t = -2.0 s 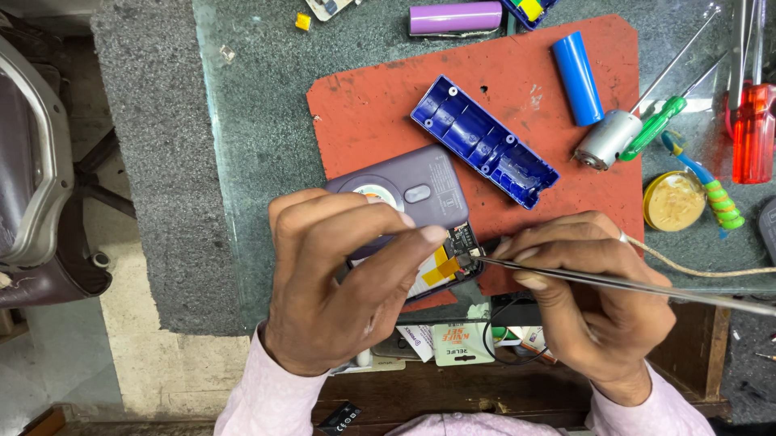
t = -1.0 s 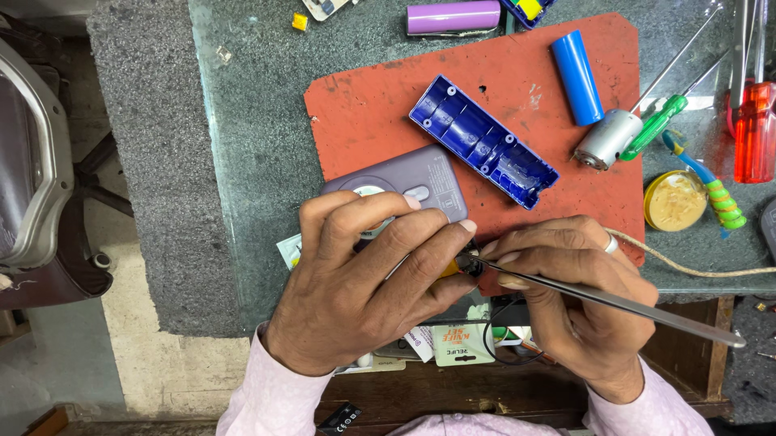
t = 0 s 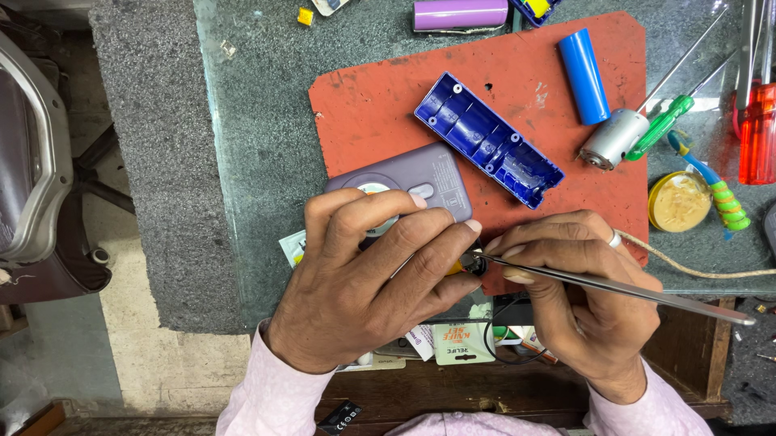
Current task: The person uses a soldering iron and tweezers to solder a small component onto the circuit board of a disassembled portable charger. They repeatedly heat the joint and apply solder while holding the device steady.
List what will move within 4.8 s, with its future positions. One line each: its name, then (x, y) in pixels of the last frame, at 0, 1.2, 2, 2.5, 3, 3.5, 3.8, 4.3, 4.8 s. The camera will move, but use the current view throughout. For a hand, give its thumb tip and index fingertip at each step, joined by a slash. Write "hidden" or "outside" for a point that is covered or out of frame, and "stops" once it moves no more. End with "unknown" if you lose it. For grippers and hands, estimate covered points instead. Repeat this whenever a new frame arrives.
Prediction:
long metal tweezers: (618, 287) (664, 350) (667, 383) (641, 245) (634, 250) (626, 253) (626, 254) (623, 254) (646, 288)
left hand: (481, 282)/(469, 226) (473, 272)/(461, 219) (466, 266)/(461, 221) (469, 277)/(464, 226) stops
right hand: (518, 255)/(527, 252) (576, 285)/(600, 287) (573, 323)/(590, 322) (531, 245)/(547, 233) (528, 248)/(563, 235) (524, 249)/(555, 238) (523, 248)/(553, 237) (519, 247)/(549, 238) (556, 267)/(610, 262)

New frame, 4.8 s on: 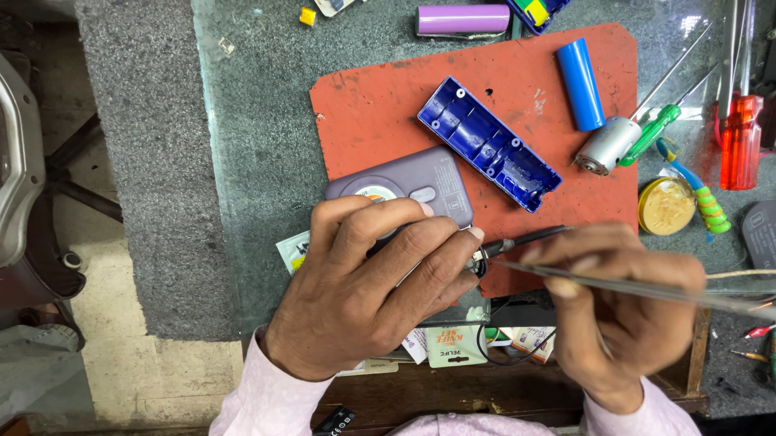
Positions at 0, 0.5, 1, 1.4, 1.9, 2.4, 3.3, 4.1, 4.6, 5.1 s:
long metal tweezers: (640, 289) (563, 385) (638, 328) (633, 297) (611, 319) (610, 318) (610, 307) (612, 307) (614, 305) (616, 314)
right hand: (553, 269)/(605, 264) (528, 311)/(539, 326) (535, 296)/(570, 276) (533, 271)/(603, 261) (511, 279)/(578, 277) (506, 278)/(572, 272) (502, 273)/(564, 263) (502, 275)/(563, 265) (508, 271)/(571, 266) (533, 253)/(602, 265)

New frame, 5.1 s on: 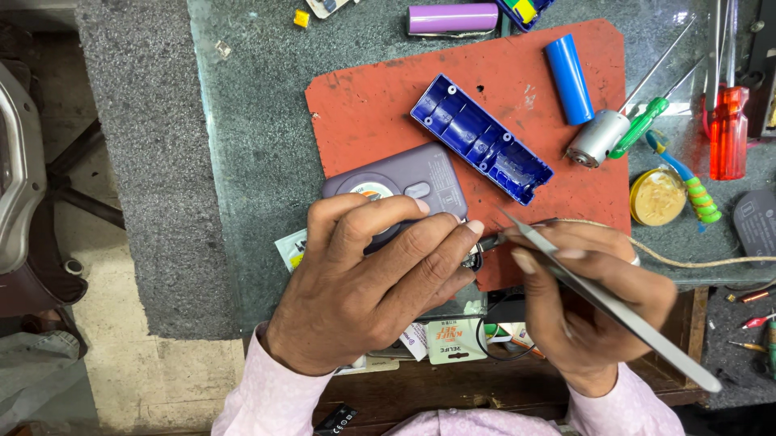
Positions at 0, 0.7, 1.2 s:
right hand: (528, 247)/(596, 256) (505, 269)/(573, 261) (503, 268)/(564, 258)

